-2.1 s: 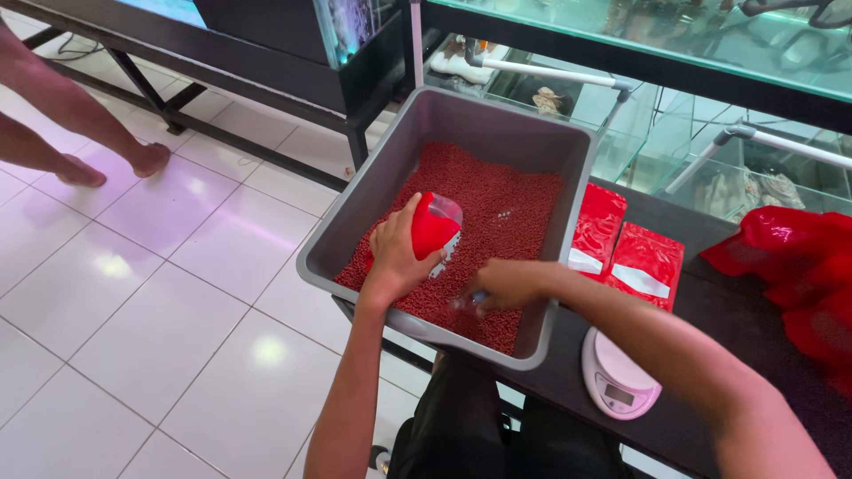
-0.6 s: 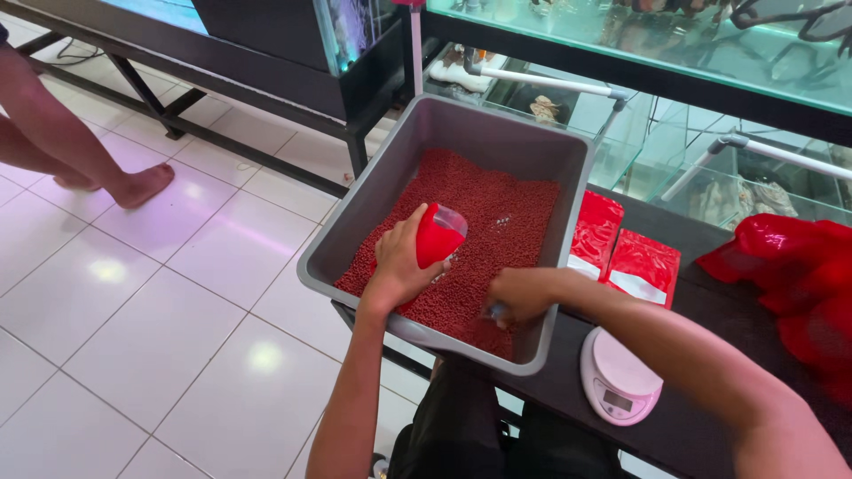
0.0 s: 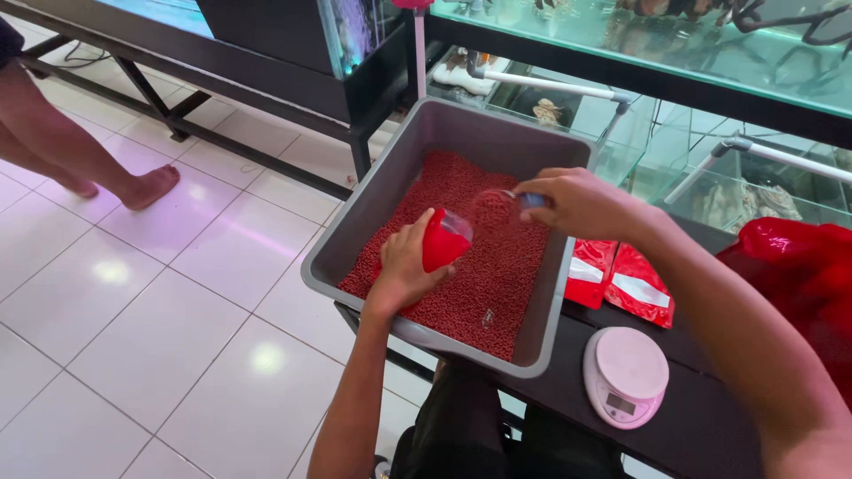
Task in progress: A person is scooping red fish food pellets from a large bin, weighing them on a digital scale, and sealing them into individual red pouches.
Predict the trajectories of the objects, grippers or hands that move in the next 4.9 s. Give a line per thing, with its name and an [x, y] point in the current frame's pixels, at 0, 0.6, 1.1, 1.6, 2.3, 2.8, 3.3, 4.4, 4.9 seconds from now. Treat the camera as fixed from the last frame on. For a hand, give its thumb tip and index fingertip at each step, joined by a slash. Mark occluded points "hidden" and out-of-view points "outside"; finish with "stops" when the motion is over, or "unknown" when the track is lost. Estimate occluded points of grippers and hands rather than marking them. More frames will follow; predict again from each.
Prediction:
red stand-up pouch: [443, 243] [440, 241] [439, 238] [439, 241] [424, 231] [426, 232] [430, 240] [431, 240] [435, 247]
clear bottle scoop with blue cap: [503, 206] [487, 214] [463, 296] [491, 202] [454, 281] [484, 261] [462, 206] [488, 261] [464, 216]
left hand: [454, 274]/[431, 209] [451, 270]/[427, 207] [451, 265]/[424, 205] [450, 269]/[425, 208] [440, 255]/[405, 198] [443, 258]/[408, 200] [446, 265]/[417, 205] [443, 264]/[417, 206] [449, 272]/[426, 210]
right hand: [521, 219]/[518, 191] [509, 224]/[503, 212] [478, 311]/[479, 302] [515, 217]/[508, 189] [484, 277]/[473, 277] [499, 271]/[492, 255] [486, 224]/[481, 193] [507, 270]/[499, 255] [491, 227]/[476, 200]

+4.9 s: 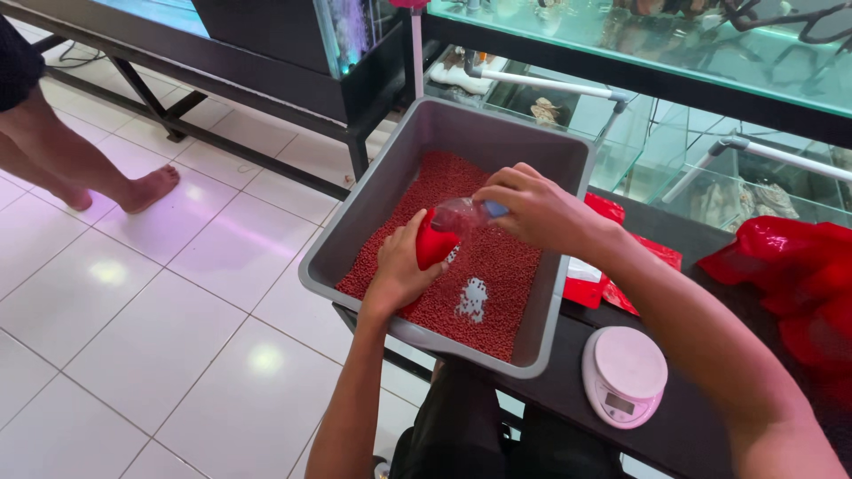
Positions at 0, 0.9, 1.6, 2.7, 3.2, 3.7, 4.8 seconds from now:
red stand-up pouch: [434, 245] [436, 242] [435, 244] [433, 241] [434, 244] [440, 246] [722, 338]
clear bottle scoop with blue cap: [463, 214] [486, 290] [461, 202] [499, 216] [473, 195] [472, 305] [472, 305]
left hand: [449, 270]/[425, 209] [447, 269]/[423, 209] [446, 267]/[423, 209] [446, 267]/[419, 207] [448, 267]/[424, 208] [458, 260]/[429, 202] [692, 310]/[699, 295]
right hand: [491, 224]/[476, 198] [503, 294]/[500, 289] [490, 221]/[477, 193] [519, 235]/[514, 214] [499, 220]/[487, 191] [469, 294]/[470, 238] [707, 357]/[728, 329]

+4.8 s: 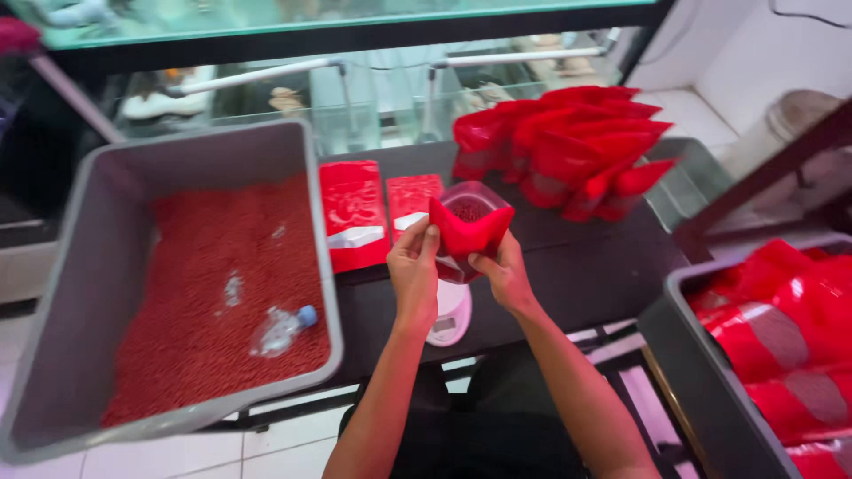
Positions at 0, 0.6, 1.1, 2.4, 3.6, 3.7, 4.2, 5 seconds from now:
red stand-up pouch: [467, 236] [534, 274] [542, 276] [438, 262] [439, 268] [439, 268] [401, 259] [354, 264]
left hand: [434, 228]/[434, 213] [507, 267]/[510, 255] [503, 268]/[526, 252] [379, 263]/[408, 238] [378, 287]/[373, 270] [393, 288]/[390, 265] [393, 273]/[383, 253] [349, 294]/[341, 268]
right hand: [469, 255]/[470, 225] [535, 289]/[537, 260] [568, 278]/[557, 250] [474, 269]/[449, 234] [484, 269]/[481, 255] [469, 277]/[468, 266] [428, 305]/[436, 266] [385, 279]/[393, 214]

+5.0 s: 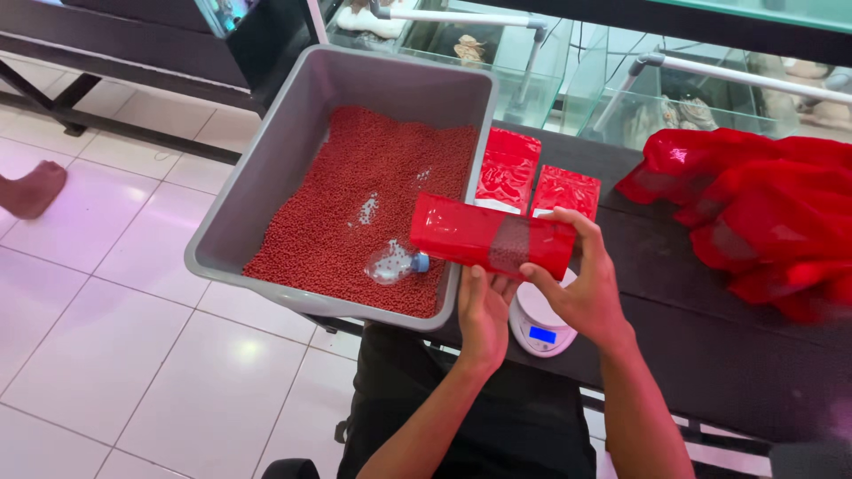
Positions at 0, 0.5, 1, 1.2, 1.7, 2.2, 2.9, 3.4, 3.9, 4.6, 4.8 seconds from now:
red stand-up pouch: [491, 238] [494, 240] [543, 252] [569, 263] [569, 275] [569, 275] [569, 275] [553, 267] [498, 252] stops
left hand: [475, 264]/[475, 235] [481, 263]/[476, 236] [529, 261]/[512, 226] [547, 270]/[545, 232] [514, 268]/[521, 237] [482, 260]/[495, 251] [509, 278]/[516, 251] [529, 284]/[530, 265] [490, 277]/[475, 248] [489, 273]/[465, 242] [490, 277]/[465, 250]
right hand: [520, 268]/[560, 207] [523, 272]/[561, 220] [525, 300]/[556, 268] [539, 302]/[568, 284] [621, 295]/[620, 269] [629, 308]/[622, 290] [589, 309]/[590, 298] [589, 296]/[588, 293] [524, 301]/[573, 255] [525, 280]/[565, 222] [533, 285]/[565, 248]

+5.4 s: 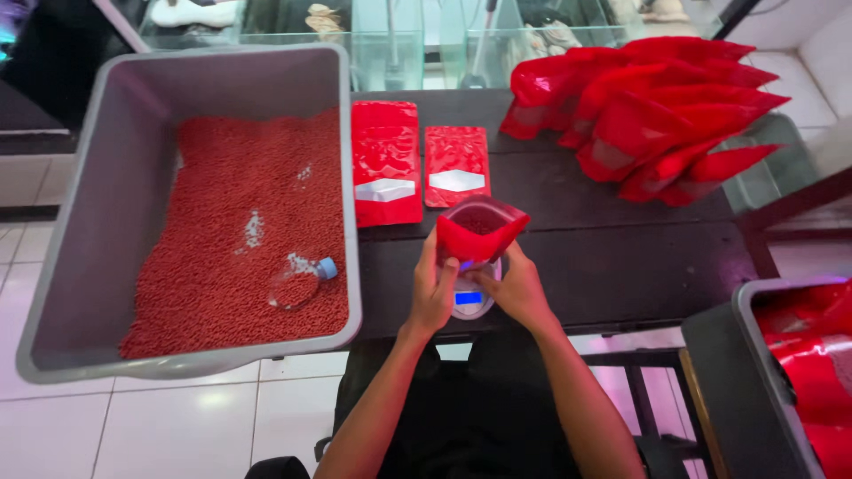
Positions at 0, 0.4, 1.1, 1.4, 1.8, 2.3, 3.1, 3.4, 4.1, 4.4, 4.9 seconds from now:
red stand-up pouch: [477, 236] [472, 239] [472, 239] [472, 239] [472, 239] [500, 233] [570, 266] stops
left hand: [451, 258]/[443, 221] [410, 260]/[406, 224] [393, 250]/[398, 236] [399, 250]/[401, 236] [415, 255]/[415, 234] [503, 246]/[491, 229] [569, 253]/[572, 244] [563, 249]/[571, 244] [586, 261]/[586, 254] [577, 254]/[585, 248] [568, 248]/[573, 242]
right hand: [469, 277]/[483, 241] [510, 251]/[516, 228] [525, 251]/[519, 240] [522, 250]/[516, 240] [513, 256]/[513, 240] [503, 243]/[507, 238] [586, 260]/[589, 252] [585, 266]/[598, 244] [588, 262]/[589, 257] [601, 261]/[597, 257] [624, 268]/[612, 260]

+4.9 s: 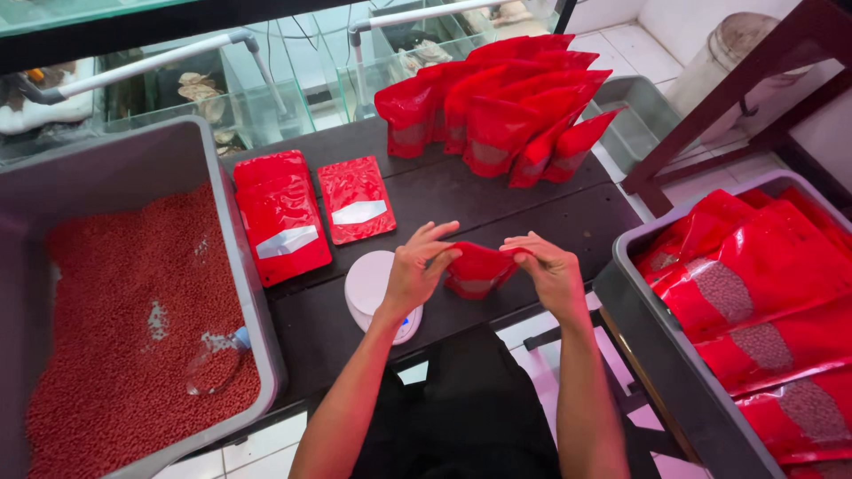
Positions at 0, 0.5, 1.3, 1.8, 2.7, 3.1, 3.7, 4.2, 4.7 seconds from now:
red stand-up pouch: [477, 269] [478, 274] [443, 169] [435, 147] [433, 135] stops
red stand-up pouch: [357, 200] [357, 200] [357, 200] [357, 200] [357, 200] [357, 200] [348, 198] [342, 207] [385, 222]
left hand: [463, 251]/[466, 245] [477, 290]/[462, 262] [444, 195]/[427, 179] [436, 164]/[419, 153] [437, 164]/[408, 143] [424, 187]/[402, 162] [315, 235]/[304, 215] [318, 252]/[302, 234] [330, 249]/[317, 234]
right hand: [513, 256]/[504, 251] [473, 304]/[485, 266] [444, 204]/[460, 180] [450, 182]/[461, 159] [446, 188]/[448, 168] [433, 198]/[432, 178] [363, 238]/[353, 220] [368, 223]/[363, 221] [439, 193]/[434, 169]

